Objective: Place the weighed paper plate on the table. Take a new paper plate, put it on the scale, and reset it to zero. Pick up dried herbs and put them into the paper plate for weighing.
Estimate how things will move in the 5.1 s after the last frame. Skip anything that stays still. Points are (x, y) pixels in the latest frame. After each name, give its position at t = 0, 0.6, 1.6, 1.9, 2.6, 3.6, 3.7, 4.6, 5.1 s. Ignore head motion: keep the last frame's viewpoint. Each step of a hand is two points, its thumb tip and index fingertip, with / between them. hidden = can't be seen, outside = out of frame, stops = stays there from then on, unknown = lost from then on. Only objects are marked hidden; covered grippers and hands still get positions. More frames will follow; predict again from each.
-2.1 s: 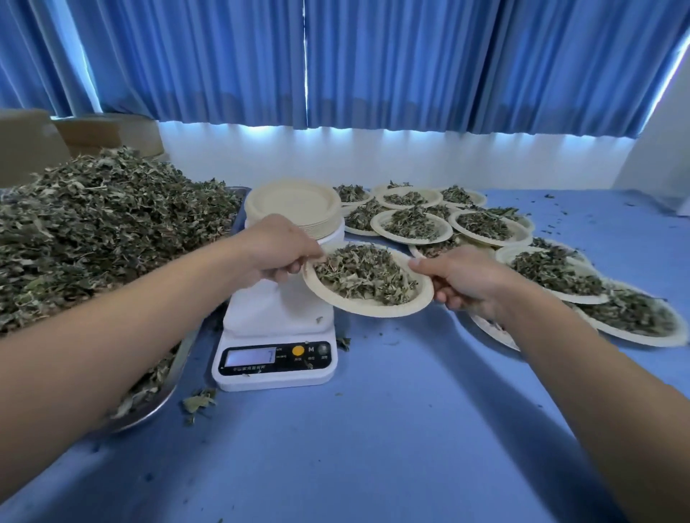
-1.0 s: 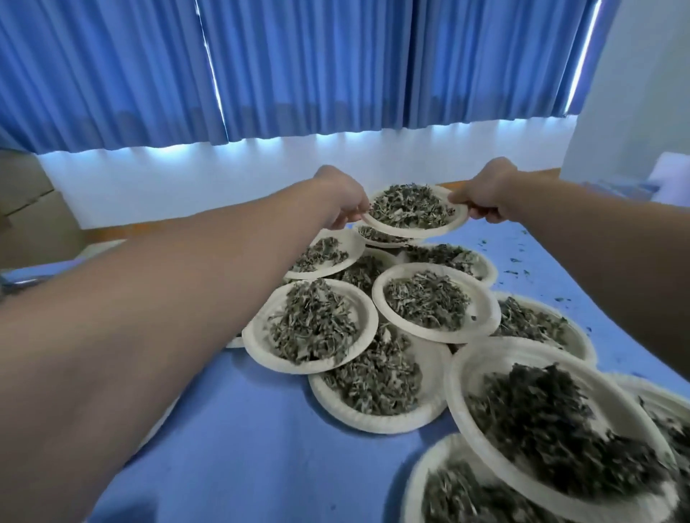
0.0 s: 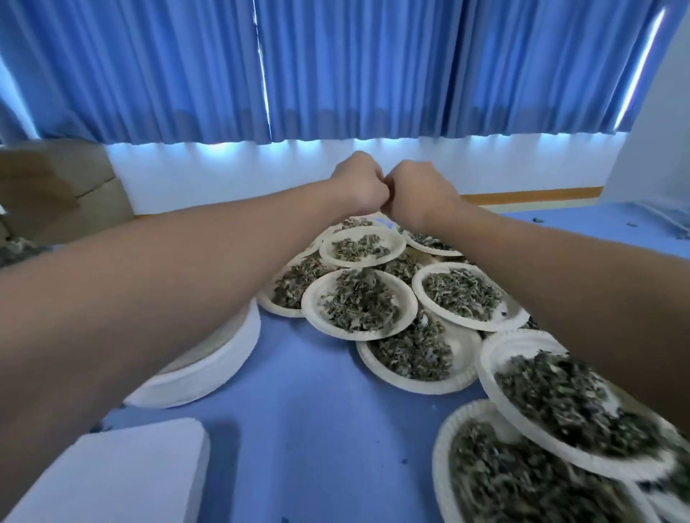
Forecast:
beige paper plate: (96, 345) (96, 345) (101, 334) (103, 332) (108, 329) outside outside (141, 468) (141, 468)
left hand: (373, 198)/(381, 201) (153, 288)/(175, 290) (104, 343)/(122, 346) (112, 348)/(129, 344) (113, 346)/(135, 343) outside outside outside outside
right hand: (387, 203)/(394, 205) (182, 296)/(190, 301) (143, 341)/(164, 343) (134, 341)/(166, 341) (127, 336)/(156, 338) outside outside (272, 396)/(271, 421) (273, 399)/(269, 412)

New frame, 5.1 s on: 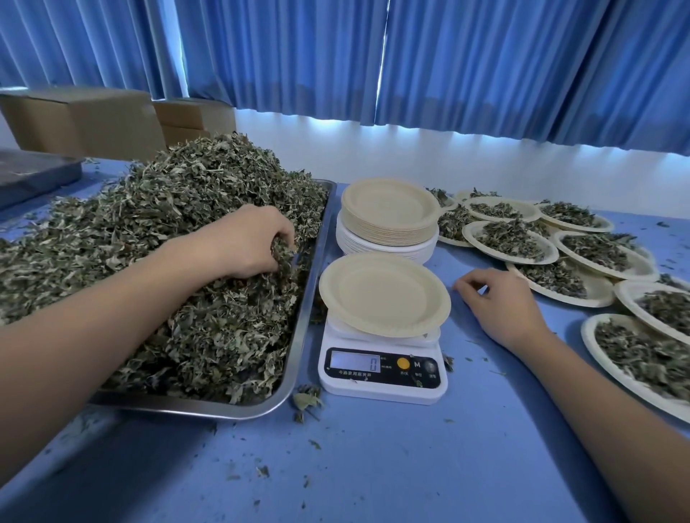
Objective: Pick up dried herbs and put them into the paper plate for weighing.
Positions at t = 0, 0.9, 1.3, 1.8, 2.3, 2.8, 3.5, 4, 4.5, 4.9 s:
handful of dried herbs: (281, 252) (380, 282) (380, 290) stops
handful of dried herbs: hidden hidden hidden hidden hidden hidden (286, 242) (347, 228) (387, 265) (386, 266)
left hand: (279, 273)/(295, 254) (400, 293)/(407, 269) (287, 268)/(300, 251) (284, 297)/(293, 277) (285, 291)/(304, 275) (292, 303)/(297, 277) (292, 258)/(298, 235) (348, 235)/(344, 215) (385, 256)/(408, 246) (304, 267)/(316, 245)

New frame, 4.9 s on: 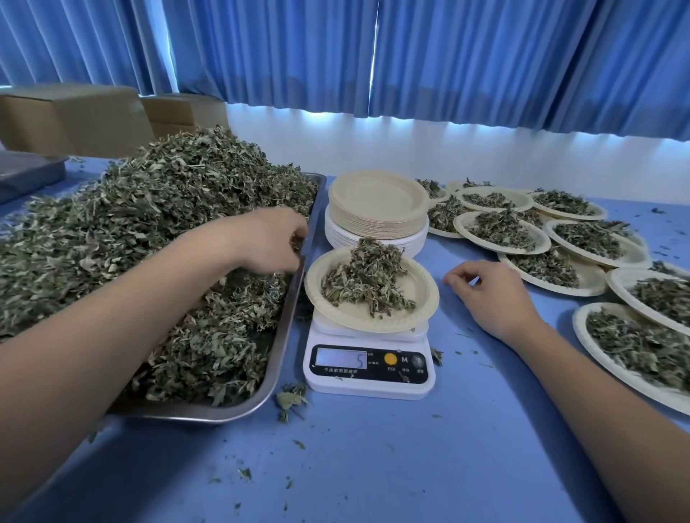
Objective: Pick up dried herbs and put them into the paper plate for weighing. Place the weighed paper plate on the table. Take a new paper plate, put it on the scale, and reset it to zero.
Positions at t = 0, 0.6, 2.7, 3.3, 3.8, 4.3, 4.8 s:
beige paper plate: (372, 288) (372, 288) (674, 197) (645, 207) (624, 214) stops
left hand: (290, 263)/(303, 241) (271, 293)/(271, 295) (615, 190)/(611, 191) unknown
right hand: (454, 274)/(446, 283) (454, 275)/(446, 285) outside unknown

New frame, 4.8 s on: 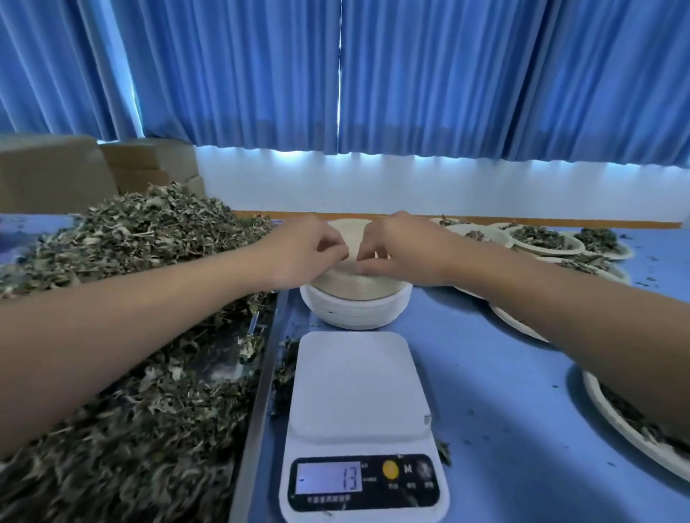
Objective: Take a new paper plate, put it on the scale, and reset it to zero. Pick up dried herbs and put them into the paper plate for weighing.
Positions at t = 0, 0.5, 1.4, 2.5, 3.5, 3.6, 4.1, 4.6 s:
beige paper plate: (354, 248) (354, 251) (349, 255) (350, 363) stops
left hand: (343, 248)/(340, 262) (348, 268)/(352, 280) (351, 284)/(347, 288) (251, 355)/(211, 407) (236, 400)/(231, 368) (235, 407)/(237, 354) (223, 420)/(230, 379) (222, 406)/(234, 378)
right hand: (354, 266)/(362, 273) (360, 275)/(360, 280) (364, 274)/(378, 275) (444, 317)/(452, 346) (439, 455)/(458, 467) (435, 457)/(454, 472) (430, 468)/(449, 482) (423, 476)/(443, 479)

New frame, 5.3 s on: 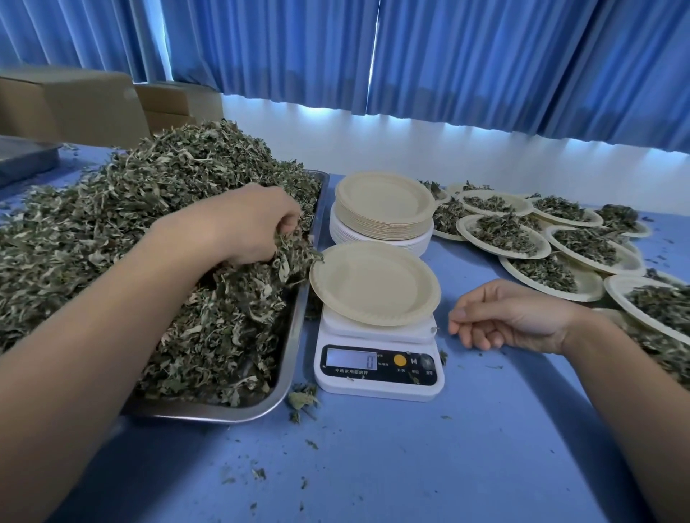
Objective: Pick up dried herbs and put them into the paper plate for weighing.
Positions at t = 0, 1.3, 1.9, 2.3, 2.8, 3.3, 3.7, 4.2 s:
handful of dried herbs: (289, 257) (380, 283) stops
handful of dried herbs: hidden hidden hidden hidden (278, 238) (341, 244) (344, 269) (344, 269)
left hand: (255, 237)/(282, 237) (307, 248)/(312, 241) (280, 299)/(287, 272) (281, 292)/(287, 279) (288, 263)/(292, 256) (351, 259)/(364, 238) (280, 278)/(301, 238) (279, 312)/(267, 286)
right hand: (454, 320)/(450, 333) (449, 300)/(444, 320) (450, 299)/(442, 318) (450, 297)/(441, 315) stops

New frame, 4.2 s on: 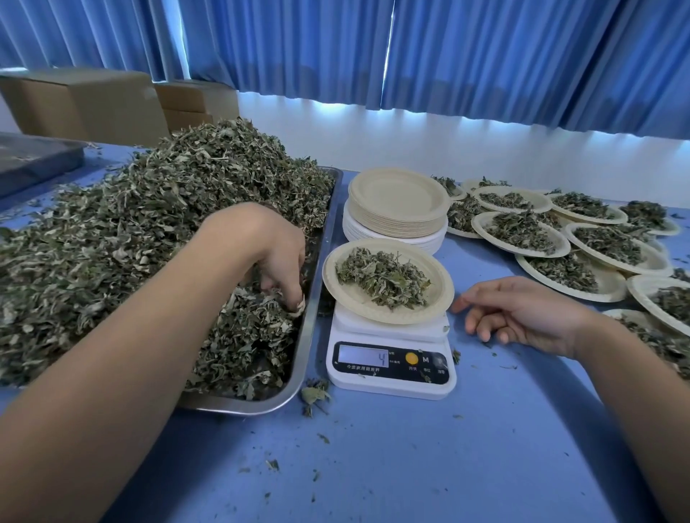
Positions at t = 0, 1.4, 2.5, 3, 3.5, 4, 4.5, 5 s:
handful of dried herbs: hidden (337, 240) (369, 265) (369, 265) hidden hidden hidden hidden
handful of dried herbs: hidden hidden hidden hidden (298, 266) (300, 238) (299, 230) (362, 209)
left hand: (292, 308)/(281, 282) (341, 256)/(323, 245) (302, 299)/(299, 285) (293, 347)/(296, 331) (301, 278)/(301, 277) (300, 253)/(301, 232) (287, 239)/(298, 223) (360, 219)/(368, 196)
right hand: (461, 295)/(453, 311) (461, 297)/(457, 314) (461, 296)/(455, 314) (460, 295)/(458, 313) (463, 282)/(465, 302) stops

